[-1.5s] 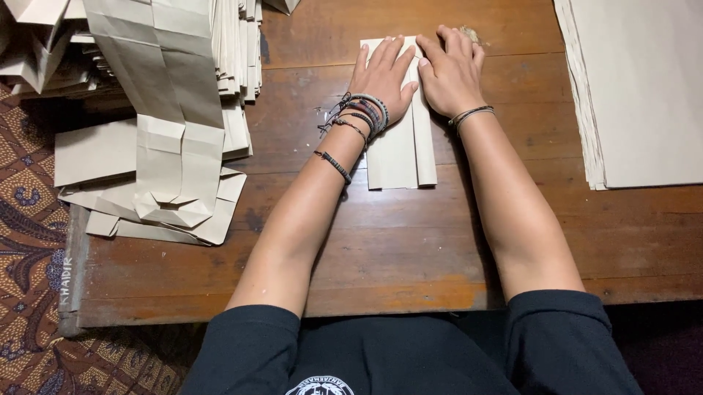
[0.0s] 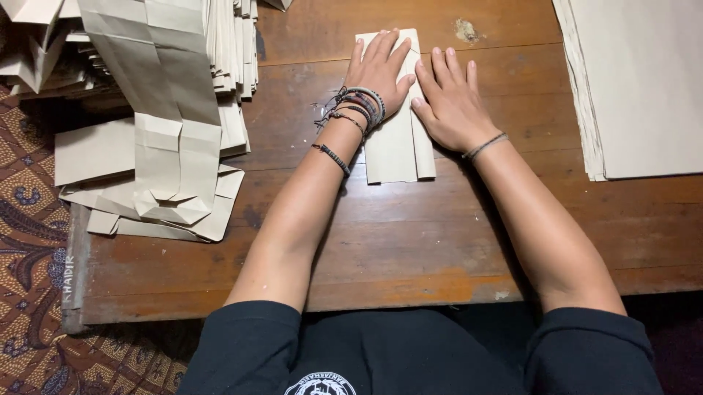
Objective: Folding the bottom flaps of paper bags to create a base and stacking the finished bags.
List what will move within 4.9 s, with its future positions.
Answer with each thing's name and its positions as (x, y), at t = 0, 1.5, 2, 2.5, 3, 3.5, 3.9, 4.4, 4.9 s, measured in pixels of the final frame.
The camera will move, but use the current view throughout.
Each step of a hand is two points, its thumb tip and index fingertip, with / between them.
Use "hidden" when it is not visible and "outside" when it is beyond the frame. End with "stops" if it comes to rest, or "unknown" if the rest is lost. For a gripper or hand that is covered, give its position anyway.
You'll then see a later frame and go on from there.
right hand: (413, 98)/(418, 61) (430, 156)/(426, 124) (428, 166)/(427, 133) (436, 164)/(431, 131) (418, 181)/(424, 136) (417, 200)/(428, 151) (422, 195)/(429, 149) (418, 179)/(433, 139) (412, 164)/(428, 123)

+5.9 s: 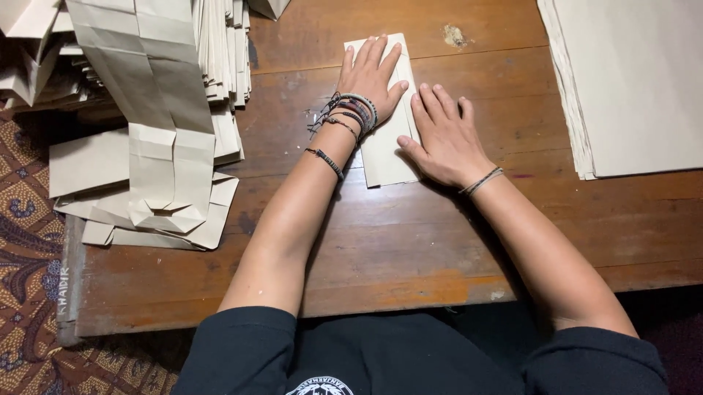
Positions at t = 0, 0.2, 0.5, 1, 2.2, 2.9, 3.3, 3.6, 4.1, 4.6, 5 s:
left hand: (405, 82)/(398, 45) (404, 81)/(398, 46) (404, 81)/(397, 46) (403, 79)/(396, 45) (404, 81)/(396, 46) (403, 82)/(396, 47) (402, 82)/(396, 48) (403, 81)/(395, 46) (391, 87)/(395, 48) (397, 85)/(393, 47) (393, 71)/(387, 32)
right hand: (400, 136)/(415, 97) (392, 126)/(406, 82) (395, 116)/(408, 79) (396, 92)/(404, 67) (409, 183)/(425, 132) (447, 159)/(444, 126) (402, 122)/(406, 85) (396, 95)/(404, 62) (393, 81)/(397, 51) (385, 60)/(400, 34) (439, 31)/(438, 14)

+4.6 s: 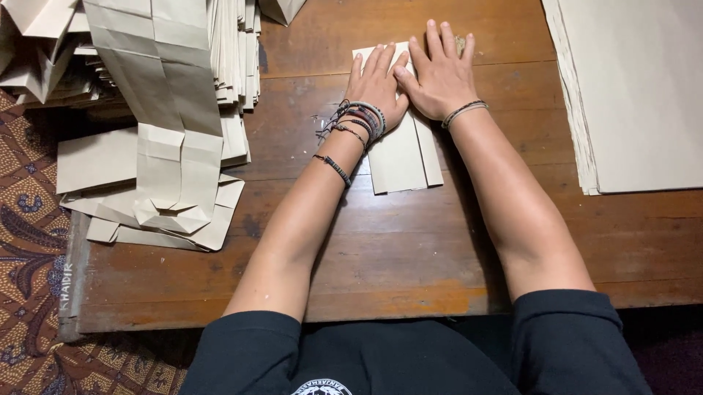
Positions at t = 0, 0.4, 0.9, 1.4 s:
left hand: (406, 90)/(403, 53) (403, 76)/(398, 37) (328, 47)/(331, 32) (366, 70)/(353, 41)
right hand: (396, 66)/(411, 40) (450, 39)/(449, 21) (410, 50)/(425, 61) (410, 64)/(425, 51)

